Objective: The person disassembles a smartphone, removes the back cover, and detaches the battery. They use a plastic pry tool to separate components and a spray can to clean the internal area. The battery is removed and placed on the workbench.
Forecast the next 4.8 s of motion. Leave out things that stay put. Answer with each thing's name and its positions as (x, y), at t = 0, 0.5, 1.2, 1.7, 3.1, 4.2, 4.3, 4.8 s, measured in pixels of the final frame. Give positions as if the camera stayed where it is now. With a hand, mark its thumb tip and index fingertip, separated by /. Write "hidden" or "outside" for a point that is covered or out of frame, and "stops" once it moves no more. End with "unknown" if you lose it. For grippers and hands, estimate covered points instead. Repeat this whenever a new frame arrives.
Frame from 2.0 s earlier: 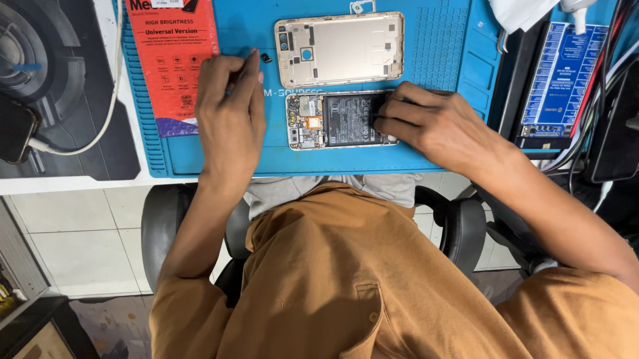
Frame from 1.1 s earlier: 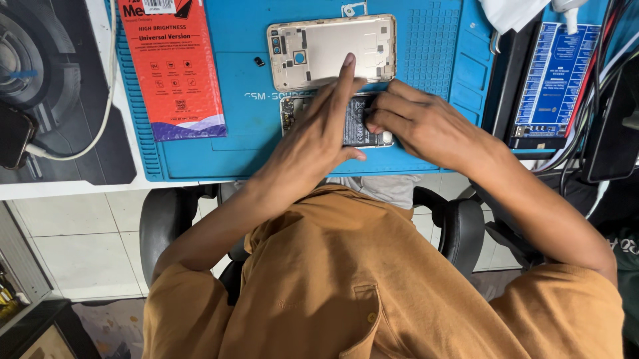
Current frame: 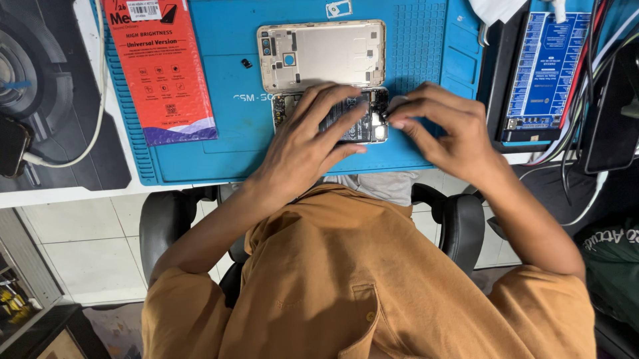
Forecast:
small plastic pry pick: (396, 103) (363, 114) hidden hidden (337, 153) (335, 151) (336, 151) (346, 149)
tiny black phone component: (386, 121) (349, 136) hidden hidden hidden hidden hidden hidden
left hand: (362, 152)/(362, 109) (341, 140)/(336, 132) (245, 109)/(244, 83) (297, 155)/(272, 77) (298, 153)/(273, 71) stops
right hand: (395, 123)/(393, 119) (361, 137)/(360, 131) (355, 135)/(358, 134) (353, 142)/(351, 138) (343, 154)/(341, 152) (336, 158)/(334, 158) (336, 156)/(337, 159) (370, 140)/(362, 134)

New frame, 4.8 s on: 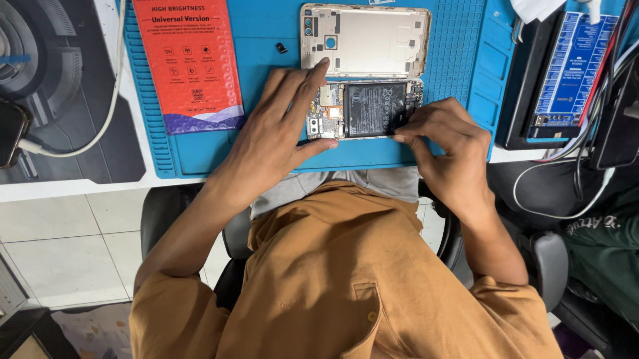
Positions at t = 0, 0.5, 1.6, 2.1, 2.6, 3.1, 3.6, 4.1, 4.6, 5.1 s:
small plastic pry pick: (381, 143) (392, 141) hidden (401, 139) (398, 141) (418, 120) hidden hidden hidden hidden
right hand: (406, 135)/(402, 128) (398, 144)/(398, 146) (415, 136)/(412, 131) (410, 144)/(405, 137) (399, 148)/(399, 142) (422, 127)/(427, 115) (410, 81)/(407, 73) (408, 96)/(399, 81) (416, 77)/(399, 65) (404, 64)/(394, 51)

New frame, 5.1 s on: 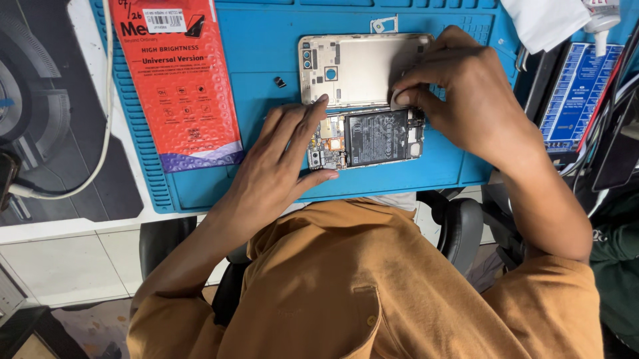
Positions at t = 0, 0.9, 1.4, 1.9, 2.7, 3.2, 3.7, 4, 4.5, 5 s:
opened smartphone with black battery: (363, 139) (349, 141) (358, 143) (355, 147) (360, 150) (357, 150) (361, 143) stops
small plastic pry pick: hidden hidden hidden hidden hidden hidden (425, 133) (421, 146) (413, 154) (414, 150)
left hand: (335, 179)/(322, 100) (336, 181)/(321, 101) (334, 182)/(319, 103) (333, 183)/(317, 105) (336, 183)/(314, 117) (336, 184)/(310, 99) (333, 180)/(316, 98) stops
right hand: (410, 100)/(401, 89) (368, 133)/(356, 119) (367, 114)/(358, 105) (372, 134)/(350, 123) (359, 115)/(329, 109) (366, 138)/(354, 139) (423, 147)/(430, 137) (429, 149)/(437, 139) (414, 158)/(423, 157) (420, 152)/(424, 151)

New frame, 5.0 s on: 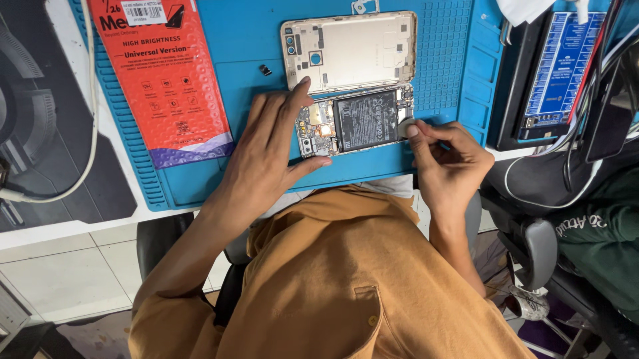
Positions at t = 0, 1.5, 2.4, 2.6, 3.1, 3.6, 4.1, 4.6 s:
small plastic pry pick: (406, 128) (400, 134) (392, 142) (391, 142) (392, 144) (394, 144) (397, 142) (405, 142)
left hand: (329, 166)/(302, 82) (337, 164)/(321, 104) (341, 158)/(318, 103) (342, 159)/(317, 101) (345, 161)/(318, 103) (345, 160)/(320, 103) (343, 170)/(319, 103) (350, 158)/(318, 97)
right hand: (412, 129)/(417, 128) (411, 138)/(406, 122) (410, 150)/(400, 138) (412, 150)/(399, 138) (395, 154)/(397, 144) (389, 151)/(398, 145) (404, 160)/(400, 145) (390, 153)/(401, 151)

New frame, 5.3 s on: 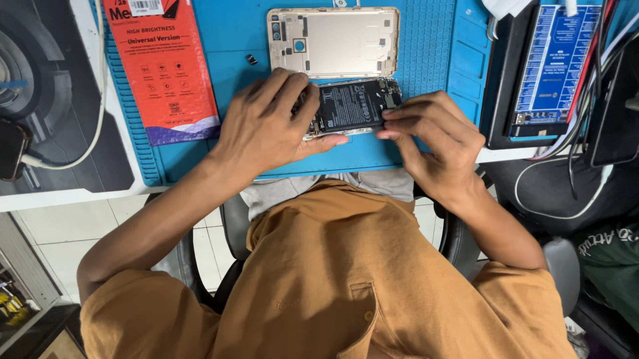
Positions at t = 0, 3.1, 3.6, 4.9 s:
opened smartphone with black battery: (341, 108) (354, 121) stops
green spray can: hidden hidden (448, 216) (474, 212)
left hand: (343, 142)/(307, 94) (339, 137)/(359, 127) (344, 140)/(360, 130) (355, 146)/(365, 138)

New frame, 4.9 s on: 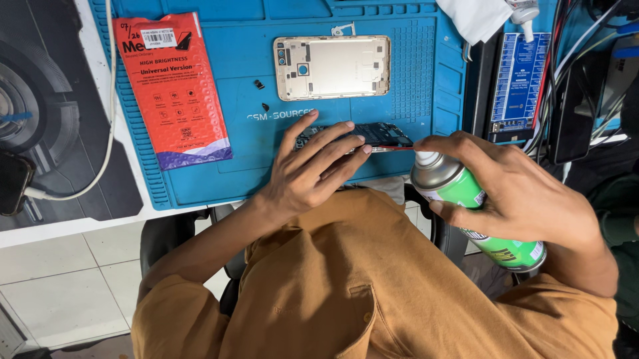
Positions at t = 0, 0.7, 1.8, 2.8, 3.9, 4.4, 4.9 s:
opened smartphone with black battery: (357, 137) (355, 141) (350, 142) (335, 166) (322, 159) (317, 158) (316, 157)
green spray can: (474, 209) (524, 134) (516, 97) (517, 66) stops
left hand: (358, 159)/(367, 152) (354, 167)/(366, 158) (343, 156)/(330, 152) (339, 192)/(312, 176) (367, 180)/(248, 113) (365, 180)/(250, 122) (364, 179)/(250, 124)
right hand: (444, 207)/(428, 143) (504, 155)/(600, 71) (464, 112)/(562, 62) (372, 209)/(388, 167) (371, 180)/(379, 170) (371, 169)/(374, 160) (368, 167)/(374, 158)

